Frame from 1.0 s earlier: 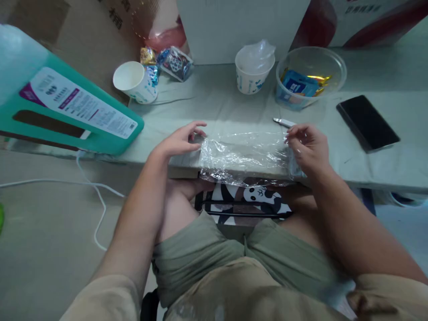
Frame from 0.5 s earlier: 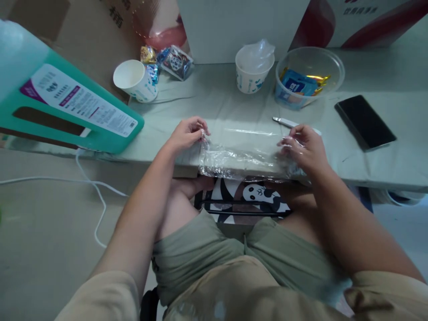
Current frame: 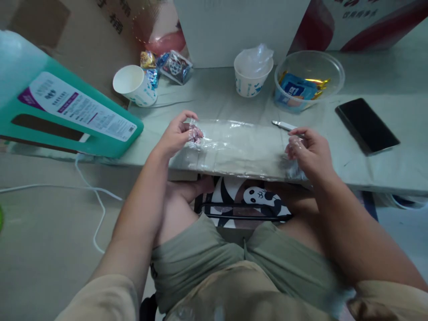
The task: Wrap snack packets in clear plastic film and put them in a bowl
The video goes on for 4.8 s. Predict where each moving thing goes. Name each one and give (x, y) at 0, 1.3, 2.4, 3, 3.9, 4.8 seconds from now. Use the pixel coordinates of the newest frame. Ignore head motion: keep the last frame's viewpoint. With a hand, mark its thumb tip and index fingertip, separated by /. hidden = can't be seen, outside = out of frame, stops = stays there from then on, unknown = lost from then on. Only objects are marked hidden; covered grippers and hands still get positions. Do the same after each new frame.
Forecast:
clear plastic film: (241, 149) (219, 157) (223, 158) (253, 121) (240, 155) (252, 131)
left hand: (200, 131)/(196, 122) (202, 128)/(196, 122) (215, 130)/(216, 96) (234, 136)/(234, 125) (228, 129)/(223, 128) (232, 130)/(230, 118)
right hand: (286, 138)/(287, 136) (255, 193)/(256, 194) (238, 173)/(239, 175) (262, 154)/(281, 116) (255, 157)/(256, 145) (263, 140)/(266, 125)

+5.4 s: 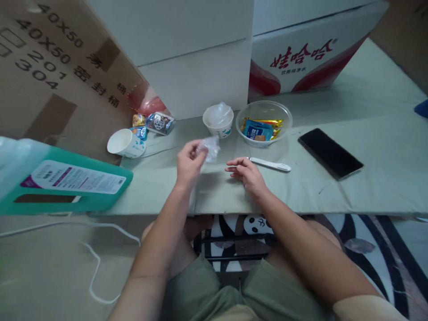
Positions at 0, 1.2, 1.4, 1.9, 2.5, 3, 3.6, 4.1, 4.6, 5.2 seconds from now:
clear plastic film: (210, 149) (224, 114) stops
clear plastic film: (160, 123) (160, 123) (159, 121) (166, 121) (215, 164) (223, 162) (228, 161) (209, 157) (220, 173) (228, 162)
orange and dark snack packets: (160, 124) (160, 124) (159, 122) (165, 123) (212, 166) (222, 164) (226, 164) (208, 158) (231, 179) (232, 164)
white utility knife: (270, 164) (270, 164) (270, 164) (270, 164) (270, 164) (261, 162) (236, 164) (262, 162) (257, 168) (257, 168)
left hand: (209, 146)/(204, 144) (216, 112)/(221, 114) (188, 129)/(186, 122) (176, 129)/(163, 119) (203, 171)/(207, 164) (217, 159)/(212, 149) (223, 170)/(217, 156) (206, 162)/(200, 151) (206, 160)/(202, 161) (213, 167)/(212, 157)
right hand: (233, 166)/(233, 165) (231, 163)/(232, 168) (228, 167)/(230, 173) (214, 163)/(216, 168) (209, 169)/(214, 152) (252, 162)/(252, 159) (240, 168)/(235, 169) (264, 168)/(263, 163) (247, 179)/(239, 177) (248, 175)/(245, 168)

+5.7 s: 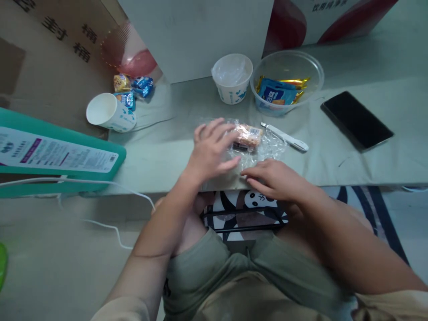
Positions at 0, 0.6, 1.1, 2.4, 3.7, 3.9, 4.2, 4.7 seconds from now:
clear plastic film: (253, 150) (238, 151) (226, 155) (225, 143) (236, 154) (241, 154) (244, 157) (234, 157)
orange and dark snack packets: (247, 138) (247, 138) (237, 137) (286, 69) (292, 68) stops
left hand: (234, 154)/(235, 141) (222, 156)/(214, 157) (217, 150)/(212, 157) (191, 128)/(187, 135) (185, 157)/(189, 140) (201, 175)/(214, 157) (218, 165)/(221, 167) (193, 147)/(192, 147)
right hand: (250, 179)/(243, 179) (271, 142)/(283, 107) (237, 148)/(231, 128) (279, 68)/(288, 46) (287, 133)/(286, 139) (294, 127)/(290, 134) (287, 126)/(286, 134) (274, 136)/(282, 138)

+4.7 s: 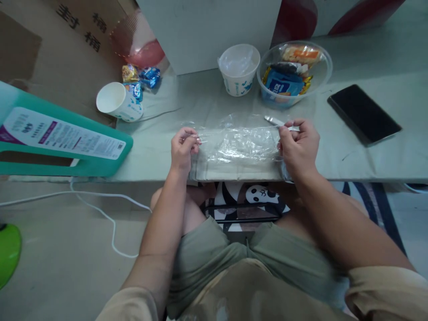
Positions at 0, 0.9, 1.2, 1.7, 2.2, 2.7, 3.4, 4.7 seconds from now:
clear plastic film: (237, 146) (237, 157) (238, 161) (219, 150) (240, 135) (229, 152) (230, 151) (241, 140)
left hand: (197, 136)/(196, 136) (202, 154)/(198, 141) (211, 156)/(218, 146) (184, 133)/(175, 126) (223, 138)/(211, 119) (215, 148)/(220, 145) (206, 122)/(208, 133) (242, 142)/(238, 131)
right hand: (277, 126)/(286, 128) (271, 154)/(273, 129) (250, 150)/(247, 126) (231, 152)/(233, 149) (244, 132)/(259, 113) (244, 148)/(238, 145) (238, 150)/(247, 150) (241, 138)/(245, 141)

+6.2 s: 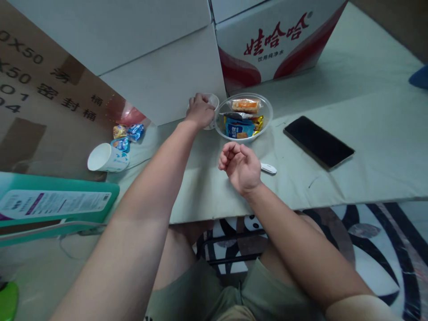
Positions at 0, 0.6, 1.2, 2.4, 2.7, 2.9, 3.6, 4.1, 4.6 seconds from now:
white utility knife: (267, 168) (267, 168) (267, 168) (267, 168) (267, 168) (267, 168) (267, 168) (247, 162) (216, 166)
blue snack packets: (136, 133) (136, 133) (136, 133) (139, 140) (178, 167) (204, 170) (223, 153) (201, 166) (197, 175)
clear plastic film: (136, 132) (136, 132) (136, 132) (139, 139) (178, 165) (201, 169) (223, 151) (203, 165) (198, 173)
left hand: (213, 113)/(216, 114) (209, 121)/(215, 112) (187, 137)/(186, 128) (140, 176)/(137, 174) (148, 174)/(146, 175) (165, 175)/(161, 175) (221, 154)/(210, 145) (199, 166)/(189, 148) (195, 182)/(186, 165)
right hand: (238, 143)/(226, 151) (234, 142)/(223, 150) (225, 148)/(218, 152) (142, 148)/(137, 139) (174, 177)/(173, 168) (201, 181)/(203, 170) (227, 156)/(224, 155) (243, 166)/(244, 162) (223, 169)/(219, 165)

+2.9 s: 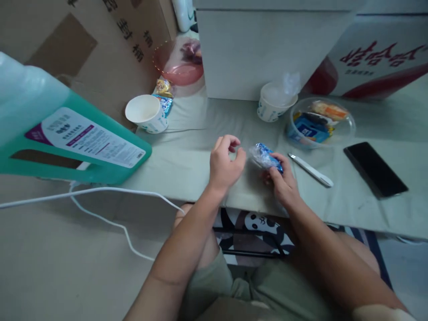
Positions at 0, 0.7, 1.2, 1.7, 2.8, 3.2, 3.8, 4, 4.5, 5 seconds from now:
white utility knife: (312, 170) (312, 170) (301, 164) (291, 157) (330, 167) (354, 169) stops
blue snack packets: (267, 158) (303, 148) (264, 152) (255, 160) (272, 161) (270, 162) (271, 164) (269, 168) (259, 164) (267, 161)
clear plastic film: (263, 156) (310, 146) (272, 151) (265, 157) (285, 161) (282, 162) (279, 164) (269, 162) (274, 162) (273, 160)
left hand: (239, 149)/(239, 147) (296, 147)/(287, 135) (259, 152)/(255, 131) (247, 167)/(241, 146) (266, 166)/(265, 144) (264, 166)/(265, 156) (258, 158)/(255, 160) (248, 151)/(243, 152) (226, 146)/(221, 143) (250, 161)/(249, 151)
right hand: (267, 167)/(264, 157) (308, 152)/(289, 149) (299, 166)/(298, 163) (290, 163)/(280, 157) (316, 171)/(309, 166) (290, 167)/(281, 156) (278, 170)/(271, 150) (278, 172)/(268, 150) (303, 160)/(298, 160) (282, 172)/(279, 167)

